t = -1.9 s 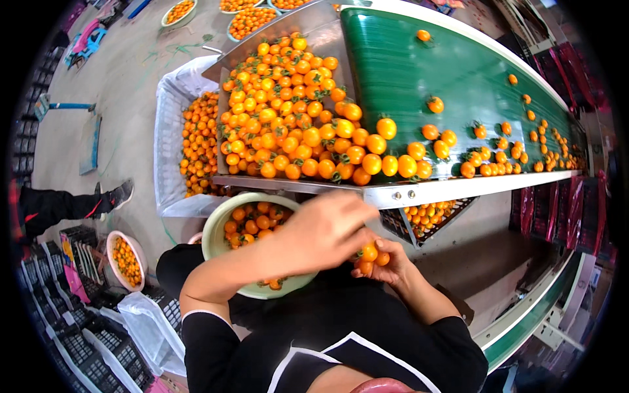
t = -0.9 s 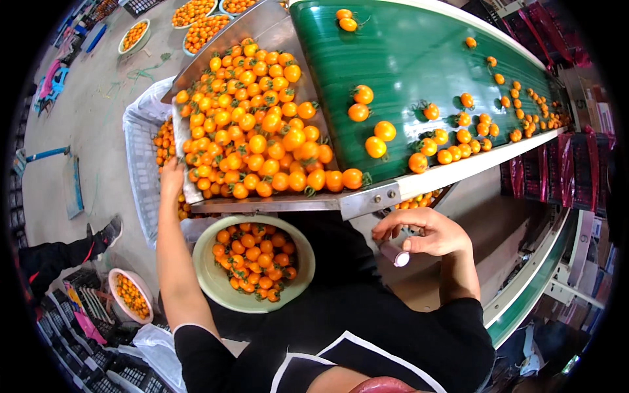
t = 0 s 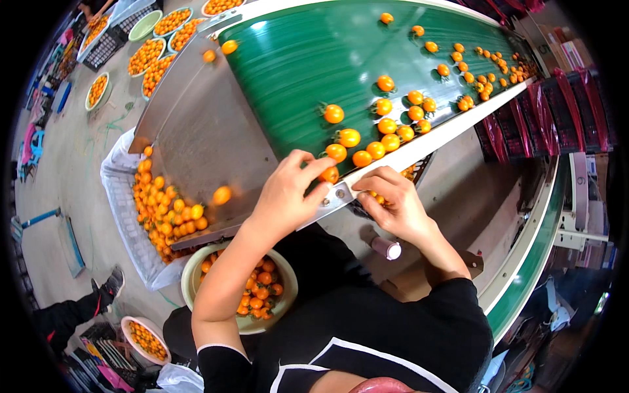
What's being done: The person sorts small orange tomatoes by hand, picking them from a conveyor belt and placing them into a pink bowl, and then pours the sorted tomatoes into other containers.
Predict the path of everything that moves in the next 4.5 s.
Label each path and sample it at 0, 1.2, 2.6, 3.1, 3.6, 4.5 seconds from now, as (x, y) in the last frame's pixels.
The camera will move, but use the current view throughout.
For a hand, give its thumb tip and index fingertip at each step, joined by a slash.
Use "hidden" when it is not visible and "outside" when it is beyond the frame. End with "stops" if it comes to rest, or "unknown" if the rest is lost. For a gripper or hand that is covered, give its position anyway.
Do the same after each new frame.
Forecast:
metal chute gate plate: hidden (147, 192) (159, 184) stops
left hand: (323, 183)/(329, 161) (183, 211)/(170, 205) (175, 195)/(169, 201) (171, 235)/(163, 226) (193, 201)/(183, 184) (141, 195)/(135, 196)
right hand: (364, 195)/(358, 189) (373, 120)/(370, 96) (358, 135)/(367, 119) (399, 129)/(397, 118) (411, 132)/(410, 125) (413, 137)/(416, 129)

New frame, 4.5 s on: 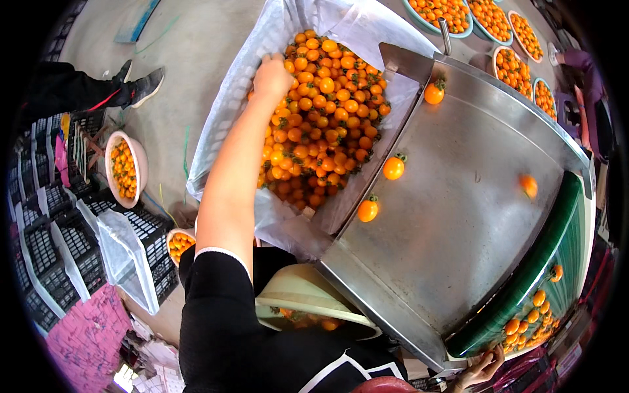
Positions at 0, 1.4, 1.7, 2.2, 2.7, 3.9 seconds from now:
left hand: (292, 70)/(282, 60) (259, 141)/(260, 115) (271, 171)/(280, 159) (325, 121)/(330, 100) (327, 126)/(321, 107) (281, 279)/(270, 260)
right hand: (493, 353)/(498, 346) (497, 353)/(505, 344) (495, 349)/(504, 339) (493, 353)/(500, 344) (487, 352)/(498, 345) (461, 337)/(477, 336)

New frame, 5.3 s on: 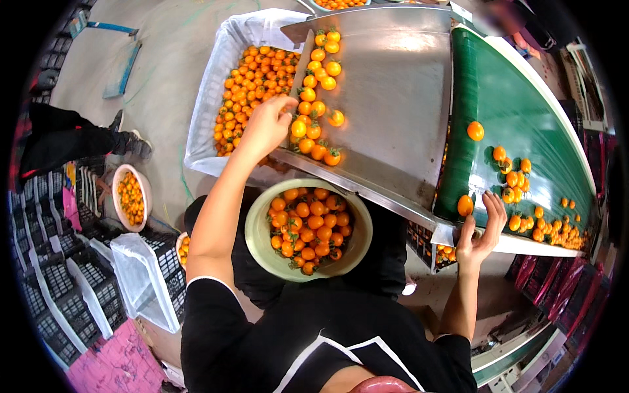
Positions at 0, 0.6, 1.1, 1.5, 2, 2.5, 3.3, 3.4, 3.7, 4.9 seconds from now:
few small orange tomatoes: hidden (499, 165) (499, 165) (492, 174) (497, 168) (508, 215) (375, 260) (357, 252) hidden hidden
small orange tomato: hidden hidden hidden hidden (524, 212) (526, 217) (505, 209) (504, 208) (513, 224) hidden
left hand: (290, 116)/(296, 102) (306, 127)/(306, 107) (363, 117)/(369, 101) (460, 177)/(477, 147) (466, 173)/(484, 165) (481, 206)/(493, 194) (348, 256)/(350, 233) (333, 250)/(336, 229) (312, 224)/(317, 204) (374, 272)/(382, 259)
right hand: (473, 217)/(485, 195) (471, 222)/(484, 200) (465, 223)/(478, 206) (467, 226)/(474, 218) (524, 221)/(527, 214) (524, 226)/(526, 222) (503, 212)/(510, 199) (501, 213)/(509, 198) (506, 220)/(510, 208) (378, 286)/(376, 275)

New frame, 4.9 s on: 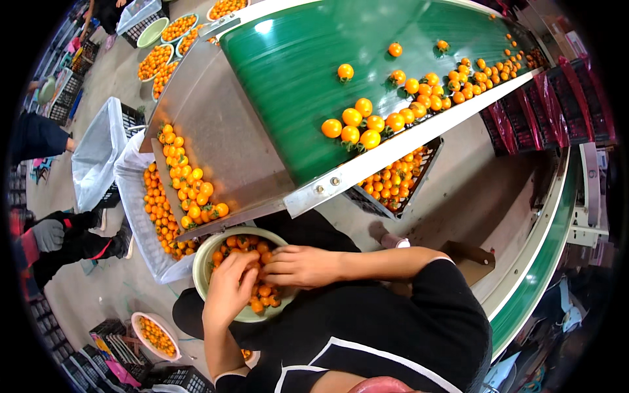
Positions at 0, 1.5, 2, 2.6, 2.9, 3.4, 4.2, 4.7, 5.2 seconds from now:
few small orange tomatoes: hidden (383, 124) (371, 95) (318, 87) (327, 70) (272, 104) hidden hidden hidden
small orange tomato: hidden (429, 108) (464, 122) (408, 137) (303, 261) hidden hidden hidden hidden
small orange tomato: hidden hidden hidden hidden hidden hidden hidden (370, 81) (393, 91)
left hand: (255, 273)/(254, 260) (374, 147)/(384, 137) (373, 96)/(372, 85) (322, 102)/(307, 83) (335, 84)/(319, 68) (287, 118)/(273, 103) (319, 225)/(321, 206) (375, 85)/(370, 73) (392, 84)/(386, 84)
right hand: (285, 278)/(272, 272) (435, 128)/(429, 117) (448, 114)/(444, 105) (411, 138)/(386, 130) (299, 262)/(295, 265) (314, 282)/(293, 269) (406, 63)/(398, 58) (462, 83)/(456, 78) (461, 84)/(456, 77)

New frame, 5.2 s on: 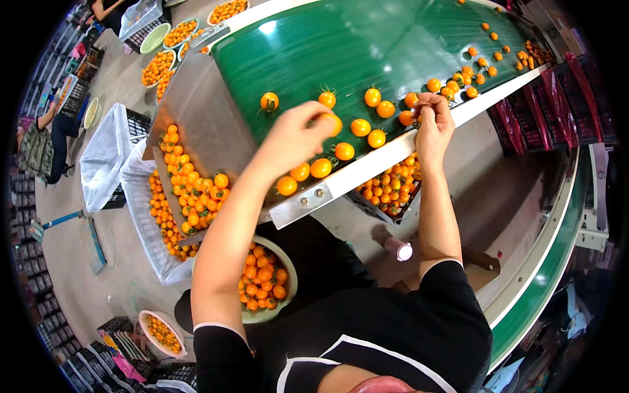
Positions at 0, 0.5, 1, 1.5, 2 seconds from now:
small orange tomato: (330, 125) (226, 257) hidden hidden hidden
small orange tomato: (413, 101) (362, 82) hidden hidden hidden
left hand: (326, 120)/(327, 116) (234, 265)/(239, 250) (239, 284)/(230, 266) (248, 279)/(247, 277) (297, 161)/(295, 138)
right hand: (421, 103)/(415, 95) (356, 95)/(358, 78) (257, 290)/(244, 284) (368, 232)/(371, 232) (370, 139)/(377, 118)

